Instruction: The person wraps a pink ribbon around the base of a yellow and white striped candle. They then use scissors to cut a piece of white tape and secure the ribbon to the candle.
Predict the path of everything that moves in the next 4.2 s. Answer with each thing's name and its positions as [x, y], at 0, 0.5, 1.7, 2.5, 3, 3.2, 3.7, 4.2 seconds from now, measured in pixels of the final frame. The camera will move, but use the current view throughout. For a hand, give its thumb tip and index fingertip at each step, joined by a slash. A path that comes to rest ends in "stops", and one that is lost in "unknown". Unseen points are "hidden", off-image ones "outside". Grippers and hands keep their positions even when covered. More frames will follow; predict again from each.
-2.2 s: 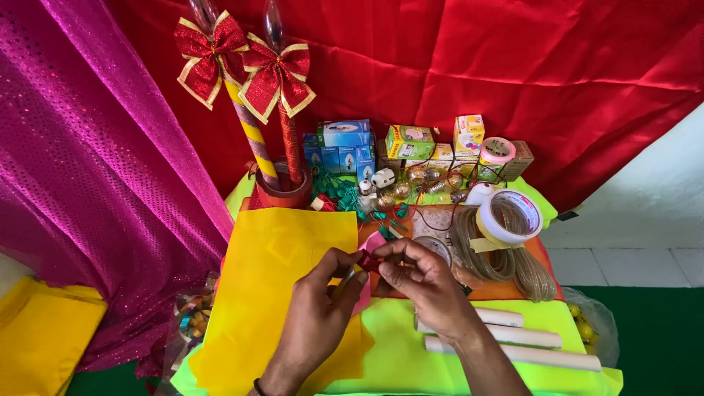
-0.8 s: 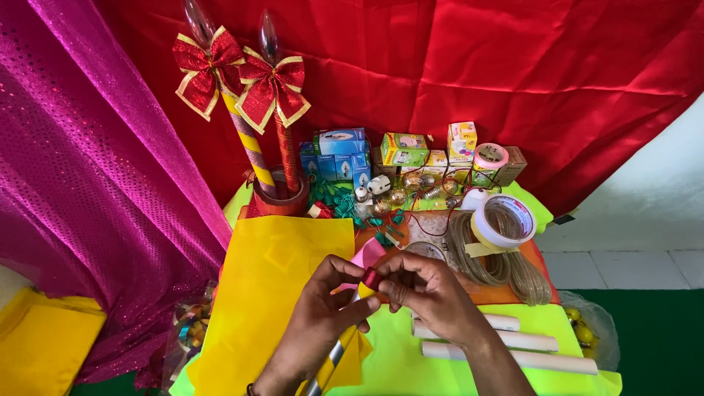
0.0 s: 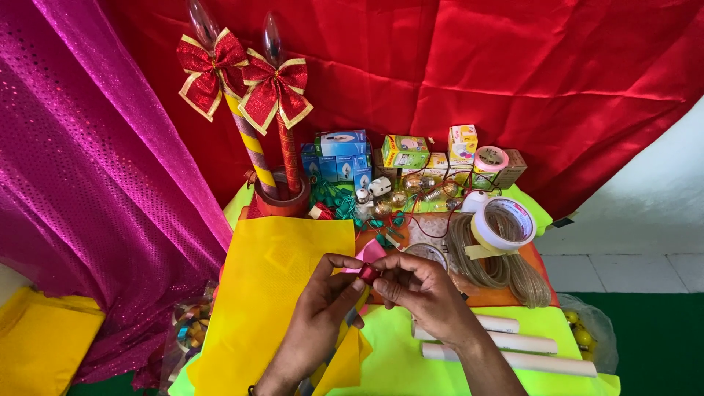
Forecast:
shiny red ribbon: [368, 273] [367, 275] [370, 287] [374, 287] [369, 279] [356, 270] stops
left hand: [362, 281]/[362, 270] [364, 282]/[359, 279] [369, 286]/[379, 289] [367, 288]/[377, 292] [360, 278]/[369, 282] [349, 267]/[362, 274] [340, 264]/[352, 267] [342, 265]/[354, 268]
right hand: [375, 285]/[367, 272] [376, 283]/[366, 273] [374, 295]/[366, 289] [379, 296]/[370, 288] [392, 283]/[393, 273] [432, 248]/[432, 239] [407, 269]/[404, 269] [410, 271]/[404, 273]

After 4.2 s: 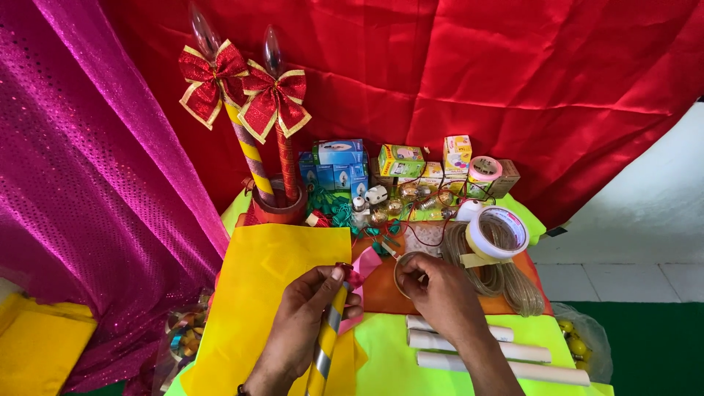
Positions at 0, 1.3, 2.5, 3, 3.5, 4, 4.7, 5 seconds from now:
shiny red ribbon: [349, 274] [352, 279] [359, 284] [359, 285] [355, 278] [359, 285] stops
wide white tape roll: [497, 232] [364, 267] [363, 274] [366, 272] [373, 255] [378, 262] stops
left hand: [339, 274]/[350, 277] [341, 276]/[350, 272] [350, 280]/[357, 277] [350, 281]/[362, 273] [353, 282]/[359, 278] [352, 282]/[372, 288] [359, 286]/[360, 280] [355, 285]/[359, 278]
right hand: [406, 280]/[400, 282] [369, 293]/[364, 264] [361, 291]/[366, 255] [364, 288]/[363, 269] [370, 285]/[381, 248] [365, 292]/[379, 251] [363, 294]/[376, 253] [361, 295]/[373, 253]

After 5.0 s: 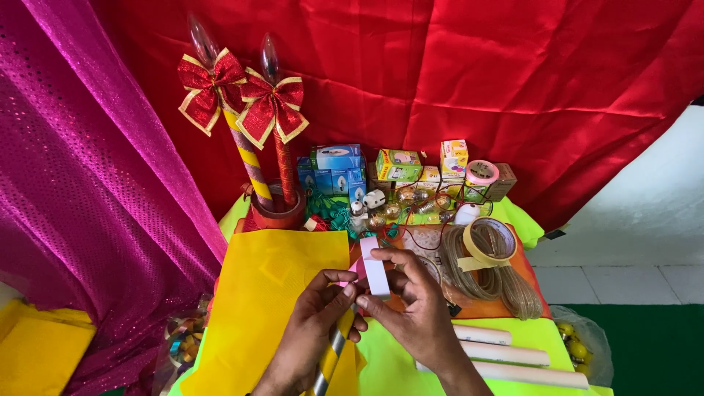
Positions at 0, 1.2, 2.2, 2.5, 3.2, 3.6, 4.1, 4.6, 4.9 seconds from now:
yellow and silver striped candle tube: [336, 349] [344, 302] [348, 303] [345, 300] [333, 294] [332, 292] [332, 292] [328, 290] [343, 298]
shiny red ribbon: [361, 286] [351, 289] [360, 298] [357, 297] [349, 292] [350, 292] [348, 291] [344, 289] [357, 294]
wide white tape roll: [374, 267] [369, 264] [370, 266] [365, 268] [355, 259] [354, 259] [353, 259] [350, 258] [367, 268]
thin tape roll: [418, 276] [418, 276] hidden hidden [413, 279] [417, 280] [366, 294] stops
utility knife: [442, 297] [442, 297] [442, 297] [442, 297] [442, 297] [442, 297] [411, 273] [417, 258] [424, 284]
left hand: [354, 289]/[357, 281] [358, 295]/[366, 269] [363, 300]/[376, 278] [358, 296]/[369, 277] [344, 287]/[358, 268] [343, 287]/[357, 267] [342, 285]/[356, 268] [339, 284]/[351, 264] [356, 296]/[369, 279]
right hand: [359, 299]/[371, 256] [367, 291]/[370, 253] [385, 277]/[379, 257] [385, 276]/[377, 251] [410, 287]/[398, 282] [431, 281]/[436, 261] [413, 286]/[417, 282] [415, 268]/[420, 259] [391, 274]/[391, 267]

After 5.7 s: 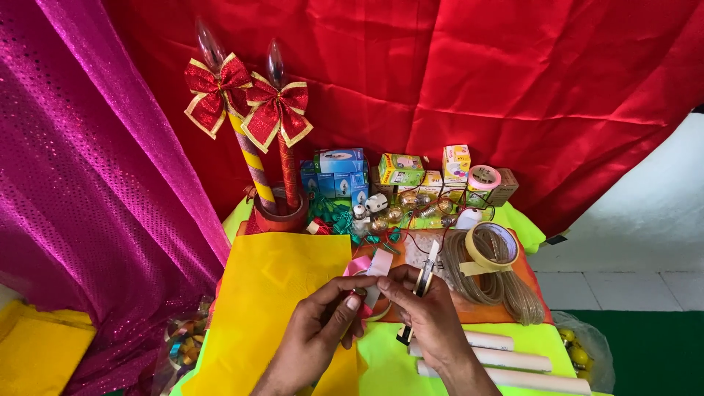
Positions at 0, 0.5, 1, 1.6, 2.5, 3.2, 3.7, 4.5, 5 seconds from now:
yellow and silver striped candle tube: [348, 303] [340, 306] [317, 335] [318, 336] [345, 300] stops
shiny red ribbon: [362, 303] [356, 298] [341, 288] [343, 290] [359, 298] stops
wide white tape roll: [377, 275] [379, 274] [352, 263] [352, 262] [361, 265] [357, 262] [356, 262] [357, 265] [364, 272]
utility knife: [420, 288] [421, 288] [420, 287] [404, 278] [400, 284] [403, 289] [402, 288] [402, 289] [406, 268]
left hand: [358, 299]/[378, 282] [357, 301]/[376, 283] [335, 282]/[352, 262] [338, 283]/[352, 261] [357, 296]/[369, 277] [355, 297]/[367, 274] [354, 296]/[366, 273] [355, 296]/[366, 277] [358, 299]/[370, 281]
right hand: [381, 283]/[385, 289] [382, 283]/[393, 291] [398, 279]/[400, 276] [386, 285]/[394, 276] [384, 285]/[379, 254] [380, 285]/[376, 247] [381, 284]/[374, 247] [382, 284]/[372, 249] [400, 279]/[405, 246]

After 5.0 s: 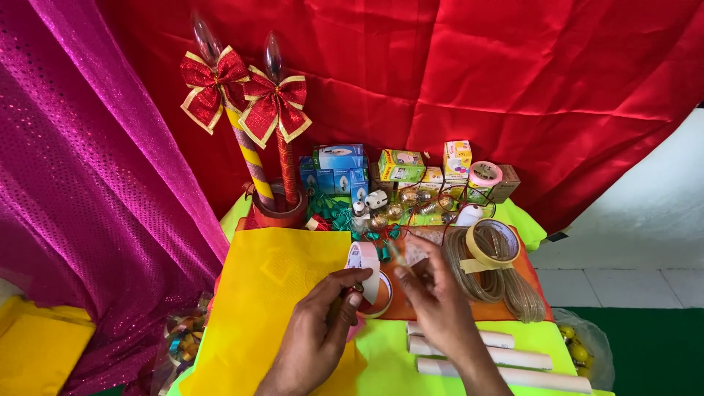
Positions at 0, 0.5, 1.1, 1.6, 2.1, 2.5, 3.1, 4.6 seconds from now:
yellow and silver striped candle tube: [347, 298] [335, 295] [335, 296] [341, 297] [334, 299] [335, 298] [330, 345] [336, 351]
wide white tape roll: [363, 270] [360, 271] [361, 272] [366, 272] [471, 238] [457, 246] [432, 266] [432, 266]
utility knife: [406, 266] [419, 257] [440, 254] [444, 277] stops
small piece of white tape: hidden hidden hidden hidden [364, 262] [364, 262] [374, 270] [372, 306]
left hand: [357, 297]/[369, 278] [346, 289]/[361, 270] [348, 289]/[363, 272] [353, 290]/[368, 275] [349, 287]/[366, 272] [349, 287]/[366, 272] [351, 290]/[370, 277] [357, 291]/[362, 296]
right hand: [399, 277]/[404, 242] [409, 264]/[411, 252] [436, 268]/[444, 253] [368, 298]/[376, 273] [456, 252]/[466, 235] [437, 269]/[437, 251] [390, 280]/[388, 262] [375, 305]/[380, 303]

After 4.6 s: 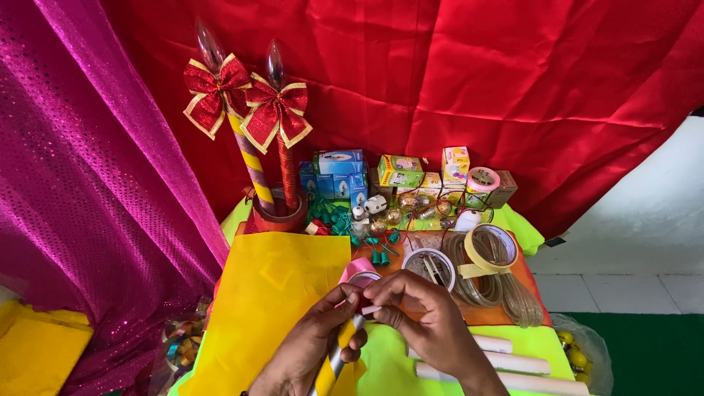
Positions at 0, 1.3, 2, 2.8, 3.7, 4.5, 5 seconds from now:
yellow and silver striped candle tube: [336, 355] [349, 346] [351, 343] [315, 335] [266, 246] [271, 242] [280, 233]
shiny red ribbon: [364, 306] [370, 310] [372, 305] [378, 290] [367, 296] [370, 299] [365, 303]
small piece of white tape: [371, 310] [377, 279] [372, 275] [386, 246] [386, 254] [389, 254] [395, 264]
left hand: [357, 295]/[361, 300] [360, 304]/[371, 291] [361, 299]/[369, 298] [376, 312]/[371, 281] [359, 297]/[358, 288] [361, 299]/[368, 289] [355, 299]/[366, 295]
right hand: [374, 309]/[379, 308] [375, 318]/[369, 276] [376, 305]/[368, 276] [379, 302]/[391, 252] [377, 292]/[393, 261] [383, 285]/[395, 260] [403, 270]/[399, 265]

